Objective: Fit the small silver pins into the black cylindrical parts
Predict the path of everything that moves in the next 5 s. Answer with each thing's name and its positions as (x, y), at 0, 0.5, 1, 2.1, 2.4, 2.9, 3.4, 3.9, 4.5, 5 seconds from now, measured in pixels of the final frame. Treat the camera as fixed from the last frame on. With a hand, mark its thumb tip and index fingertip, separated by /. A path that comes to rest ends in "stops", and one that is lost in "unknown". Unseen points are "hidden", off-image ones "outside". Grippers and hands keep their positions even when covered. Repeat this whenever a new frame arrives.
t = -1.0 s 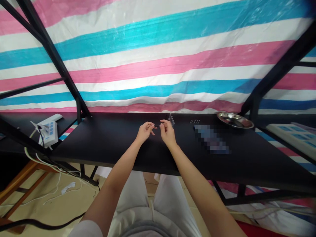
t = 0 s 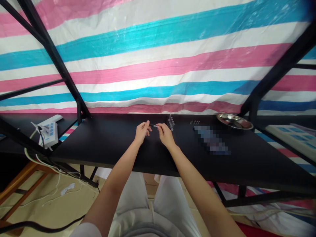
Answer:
clear tube barrel: (156, 126) (155, 130) (173, 132) (174, 133) (169, 133) (167, 132) (166, 132) (165, 131) (141, 125) (129, 124)
black cylindrical part with thin rod: hidden hidden hidden (163, 131) (162, 127) (162, 126) (160, 128) (161, 131) (140, 123) (129, 122)
left hand: (149, 121)/(150, 127) (149, 123)/(147, 124) (167, 131)/(166, 131) (162, 132)/(163, 130) (161, 129)/(162, 127) (162, 128)/(165, 125) (163, 128)/(162, 126) (164, 130)/(164, 130) (143, 126)/(142, 127) (131, 126)/(130, 126)
right hand: (159, 127)/(155, 126) (157, 132)/(157, 131) (173, 132)/(173, 133) (173, 133)/(175, 132) (169, 133)/(169, 134) (167, 133)/(168, 135) (167, 133)/(167, 135) (165, 132)/(166, 135) (160, 134)/(159, 131) (160, 134)/(158, 133)

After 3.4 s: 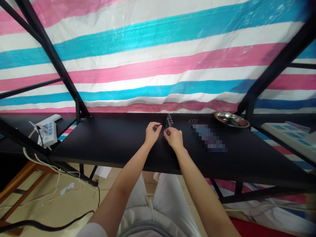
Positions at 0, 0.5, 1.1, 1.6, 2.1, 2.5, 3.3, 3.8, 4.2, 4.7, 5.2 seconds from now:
clear tube barrel: (164, 130) (163, 130) (139, 124) (127, 123) stops
black cylindrical part with thin rod: (159, 126) (159, 129) (139, 122) (128, 121) stops
clear tube barrel: hidden hidden hidden hidden hidden hidden (172, 129) (172, 128) (172, 128) (160, 129) (158, 129)
black cylindrical part with thin rod: hidden hidden hidden hidden hidden hidden hidden (165, 123) (153, 128) (150, 127) (150, 127)
left hand: (161, 126)/(161, 125) (163, 128)/(162, 128) (142, 125)/(141, 126) (130, 125)/(129, 125) (130, 125)/(129, 126) (131, 124)/(125, 119) (145, 126)/(142, 115) (164, 129)/(167, 124) (155, 129)/(155, 128) (150, 128)/(151, 127) (150, 128)/(151, 126)
right hand: (165, 131)/(166, 134) (163, 130)/(164, 133) (159, 132)/(157, 130) (159, 132)/(157, 132) (166, 126)/(165, 124) (179, 124)/(181, 119) (171, 130)/(174, 129) (170, 129)/(172, 128) (170, 129)/(172, 128) (162, 131)/(162, 132) (159, 131)/(160, 133)

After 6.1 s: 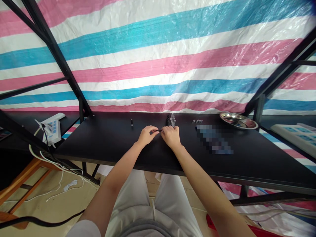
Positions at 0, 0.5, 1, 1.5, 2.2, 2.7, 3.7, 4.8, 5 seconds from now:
clear tube barrel: (160, 130) (159, 130) (137, 124) stops
black cylindrical part with thin rod: (156, 130) (156, 128) (137, 121) stops
clear tube barrel: hidden hidden hidden hidden hidden hidden (174, 126) (166, 127) (163, 126)
black cylindrical part with thin rod: hidden hidden hidden hidden hidden hidden (168, 120) (147, 126) (148, 127)
left hand: (158, 132)/(158, 130) (159, 129)/(158, 129) (138, 120)/(138, 120) (137, 121)/(136, 121) (137, 121)/(136, 121) (137, 121)/(135, 121) (168, 127)/(169, 121) (150, 126)/(150, 126) (150, 126)/(150, 126)
right hand: (163, 131)/(163, 133) (160, 131)/(160, 131) (159, 131)/(158, 133) (160, 132)/(159, 134) (160, 132)/(160, 133) (161, 131)/(160, 133) (174, 130)/(172, 130) (166, 132)/(167, 128) (167, 131)/(167, 129)

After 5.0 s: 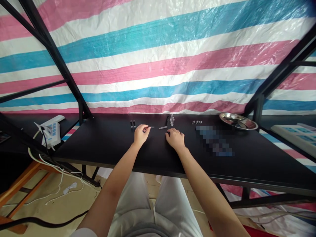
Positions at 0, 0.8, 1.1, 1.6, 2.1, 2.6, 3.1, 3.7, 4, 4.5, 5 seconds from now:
clear tube barrel: (163, 128) (164, 131) (169, 126) (171, 133) (164, 135) (163, 132) (159, 130) (157, 133) (158, 132) (139, 125) (138, 125)
black cylindrical part with thin rod: (147, 128) (148, 129) (148, 130) (148, 130) (148, 130) (148, 130) (148, 129) (152, 132) (153, 131) (139, 121) (138, 122)
left hand: (149, 128)/(149, 127) (151, 130)/(150, 130) (151, 130)/(150, 130) (150, 130)/(150, 130) (150, 130)/(150, 130) (151, 130)/(150, 130) (150, 129)/(150, 129) (155, 133)/(155, 132) (156, 132)/(156, 131) (139, 121)/(140, 120) (138, 123)/(138, 122)
right hand: (166, 133)/(166, 130) (162, 133)/(163, 129) (169, 130)/(167, 125) (174, 133)/(169, 134) (162, 137)/(161, 134) (164, 136)/(163, 133) (164, 133)/(163, 134) (161, 134)/(160, 134) stops

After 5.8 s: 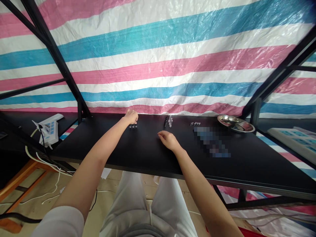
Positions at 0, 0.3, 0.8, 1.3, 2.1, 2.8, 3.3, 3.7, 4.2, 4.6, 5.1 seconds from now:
clear tube barrel: hidden hidden (170, 125) (170, 125) (170, 125) (158, 127) (156, 131) (155, 132) (150, 125) (140, 125) (139, 126)
black cylindrical part with thin rod: hidden hidden (166, 121) (161, 127) (146, 130) (146, 129) (148, 131) (150, 132) (149, 122) (140, 122) (139, 123)
left hand: (136, 124)/(136, 122) (139, 123)/(141, 120) (163, 129)/(167, 119) (160, 126)/(162, 126) (148, 130)/(148, 129) (147, 130)/(148, 128) (152, 132)/(152, 130) (154, 132)/(152, 132) (151, 122)/(150, 123) (142, 122)/(140, 122) (140, 123)/(139, 122)
right hand: (160, 135)/(157, 135) (162, 134)/(160, 134) (168, 133)/(169, 128) (165, 131)/(169, 126) (163, 133)/(164, 129) (162, 127)/(163, 127) (158, 130)/(159, 130) (156, 132)/(156, 132) (156, 134)/(155, 130) (157, 134)/(155, 135) (157, 134)/(155, 135)

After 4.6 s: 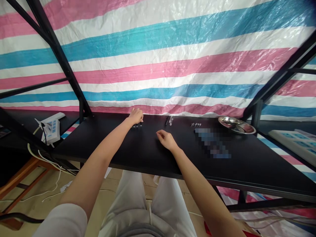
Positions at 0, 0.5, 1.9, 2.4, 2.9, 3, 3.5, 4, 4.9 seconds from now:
clear tube barrel: hidden hidden (171, 123) (171, 123) (170, 122) (169, 122) (164, 123) (160, 125) (157, 129)
black cylindrical part with thin rod: hidden hidden (167, 122) (157, 129) (152, 131) (152, 131) (151, 128) (149, 127) (151, 130)
left hand: (143, 122)/(141, 121) (141, 123)/(140, 122) (166, 125)/(169, 119) (158, 130)/(159, 129) (153, 132)/(154, 131) (152, 132)/(153, 130) (151, 129)/(152, 128) (150, 128)/(149, 127) (154, 130)/(153, 130)
right hand: (158, 134)/(156, 135) (158, 134)/(156, 135) (167, 132)/(170, 127) (164, 129)/(169, 125) (164, 127)/(169, 123) (164, 128)/(168, 124) (164, 126)/(162, 124) (165, 123)/(165, 124) (160, 126)/(160, 127)

